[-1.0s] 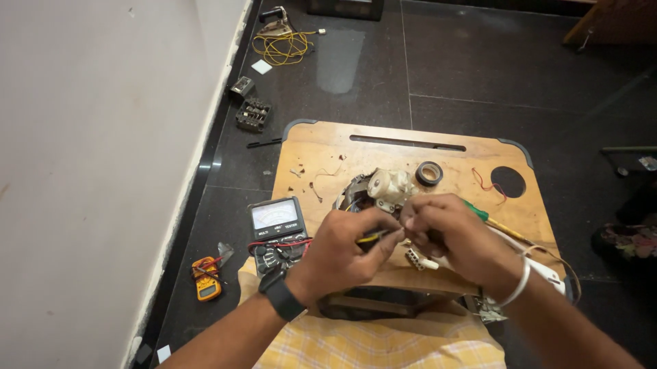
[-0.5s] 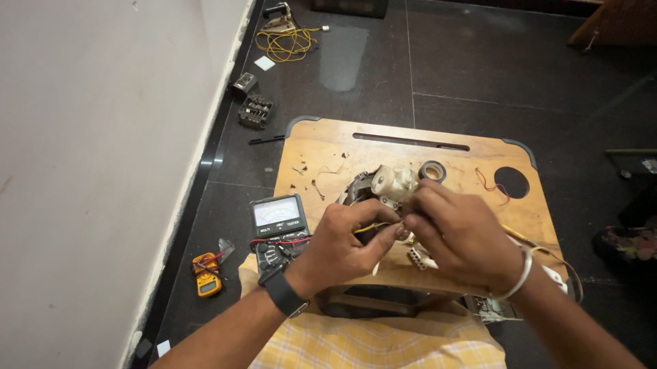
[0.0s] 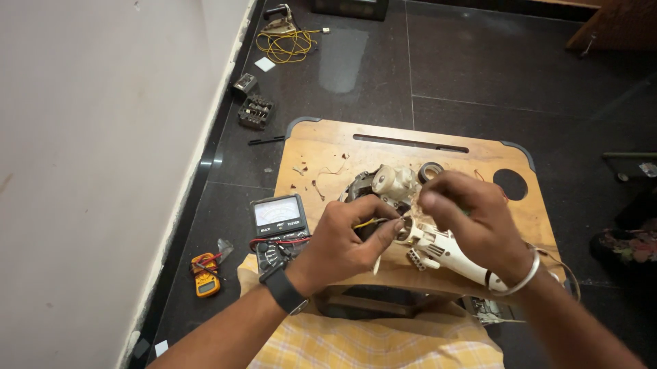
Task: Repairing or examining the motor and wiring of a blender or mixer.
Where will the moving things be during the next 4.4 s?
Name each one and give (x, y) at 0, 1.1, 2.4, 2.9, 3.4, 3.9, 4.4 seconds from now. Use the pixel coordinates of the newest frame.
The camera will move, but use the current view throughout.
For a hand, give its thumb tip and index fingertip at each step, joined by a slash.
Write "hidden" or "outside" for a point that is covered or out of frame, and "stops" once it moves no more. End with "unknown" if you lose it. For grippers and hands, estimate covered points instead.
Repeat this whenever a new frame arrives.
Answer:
thin yellow and coloured motor wires: (378, 220) (380, 213) (374, 211) (388, 214) (392, 206) (404, 208) (397, 215)
left hand: (399, 229)/(395, 226) (399, 223)/(396, 219) (358, 182)/(377, 183) (373, 187)/(375, 211) (389, 207)/(380, 213) (389, 217)/(399, 205) (392, 221)/(402, 207)
right hand: (424, 196)/(428, 218) (410, 212)/(409, 206) (375, 249)/(395, 202) (409, 237)/(414, 215) (430, 219)/(409, 222) (426, 227)/(405, 221) (401, 222)/(401, 214)

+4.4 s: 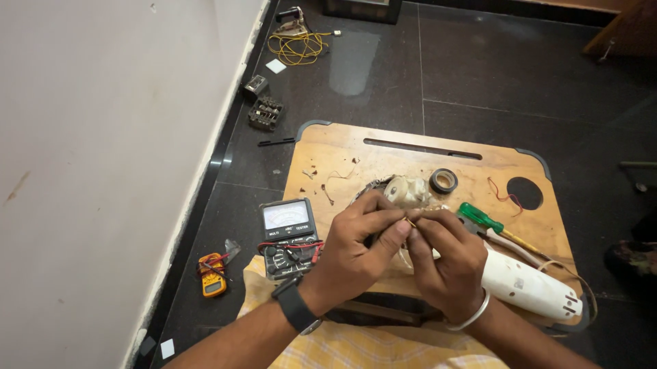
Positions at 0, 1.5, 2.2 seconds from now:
left hand: (405, 227)/(415, 213) (411, 252)/(413, 245) (409, 256)/(411, 247)
right hand: (414, 228)/(413, 220) (432, 243)/(429, 224) (421, 254)/(423, 240)

